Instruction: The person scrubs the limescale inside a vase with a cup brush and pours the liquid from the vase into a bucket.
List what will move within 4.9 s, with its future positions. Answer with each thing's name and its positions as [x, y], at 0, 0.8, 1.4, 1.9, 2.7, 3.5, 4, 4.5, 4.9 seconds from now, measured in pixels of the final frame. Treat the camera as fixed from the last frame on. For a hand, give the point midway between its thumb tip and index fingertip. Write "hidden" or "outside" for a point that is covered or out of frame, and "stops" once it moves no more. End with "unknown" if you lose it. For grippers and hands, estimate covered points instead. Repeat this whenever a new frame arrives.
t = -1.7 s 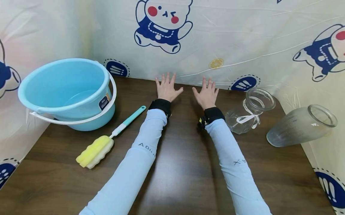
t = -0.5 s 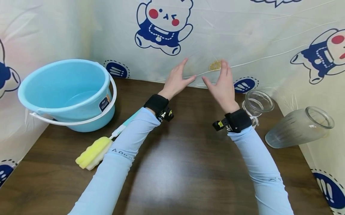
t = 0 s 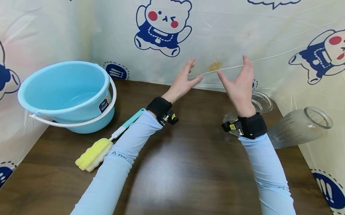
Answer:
clear glass vase with white ribbon: [256, 107] [256, 107] [256, 107] [256, 107] [256, 107] [244, 116] [244, 114] [247, 102] [242, 101]
left hand: [194, 67] [206, 77] [219, 89] [225, 95] [232, 108] [239, 111] [239, 109] [245, 99] [249, 97]
right hand: [227, 63] [264, 73] [276, 91] [269, 100] [248, 105] [242, 104] [242, 103] [249, 93] [249, 91]

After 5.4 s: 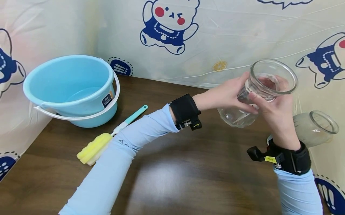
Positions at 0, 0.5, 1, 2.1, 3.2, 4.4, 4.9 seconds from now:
clear glass vase with white ribbon: [257, 94] [244, 96] [228, 101] [197, 126] [185, 134] stops
left hand: [252, 93] [240, 93] [226, 98] [195, 129] [183, 135] [171, 133] [162, 124]
right hand: [252, 85] [239, 86] [222, 94] [190, 121] [180, 129] stops

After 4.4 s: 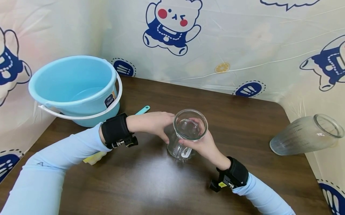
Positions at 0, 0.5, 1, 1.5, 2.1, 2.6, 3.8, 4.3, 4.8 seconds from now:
yellow sponge cup brush with teal handle: [99, 155] [99, 155] [99, 155] [99, 155] [99, 155] [118, 135] [111, 138] [108, 138] [107, 133]
left hand: [172, 134] [163, 125] [158, 114] [155, 107] [148, 105] [143, 108] [143, 105] [145, 107] [141, 102]

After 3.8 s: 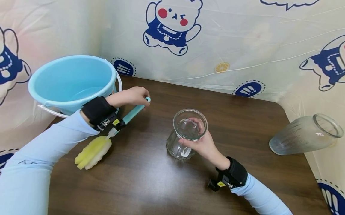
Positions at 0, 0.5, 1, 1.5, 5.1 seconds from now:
yellow sponge cup brush with teal handle: [111, 134] [108, 133] [108, 129] [116, 123] hidden
left hand: [143, 105] [145, 106] [141, 101] [143, 88] unknown

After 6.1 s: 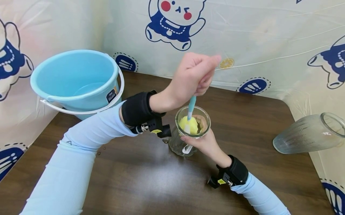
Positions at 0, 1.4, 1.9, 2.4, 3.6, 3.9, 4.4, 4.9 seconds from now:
yellow sponge cup brush with teal handle: [190, 115] [186, 122] [187, 121] [188, 121] [190, 123] [190, 113] [188, 110] [188, 127]
left hand: [204, 73] [198, 91] unknown

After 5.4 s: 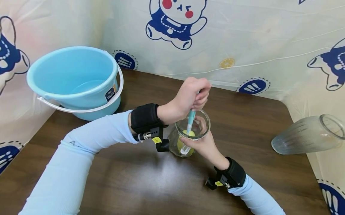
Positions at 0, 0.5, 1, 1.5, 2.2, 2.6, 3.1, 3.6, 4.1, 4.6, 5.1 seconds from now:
clear glass vase with white ribbon: [188, 133] [188, 133] [187, 135] [186, 140] [185, 139] [188, 133] stops
yellow sponge cup brush with teal handle: [189, 127] [191, 119] [195, 128] hidden hidden [194, 120] [197, 111] [196, 117] [188, 124] [192, 122] [197, 108]
left hand: [198, 92] [197, 81] [207, 107] [203, 118] [213, 118] [234, 95] [246, 72] [243, 84] [222, 99] [227, 96] [231, 57]

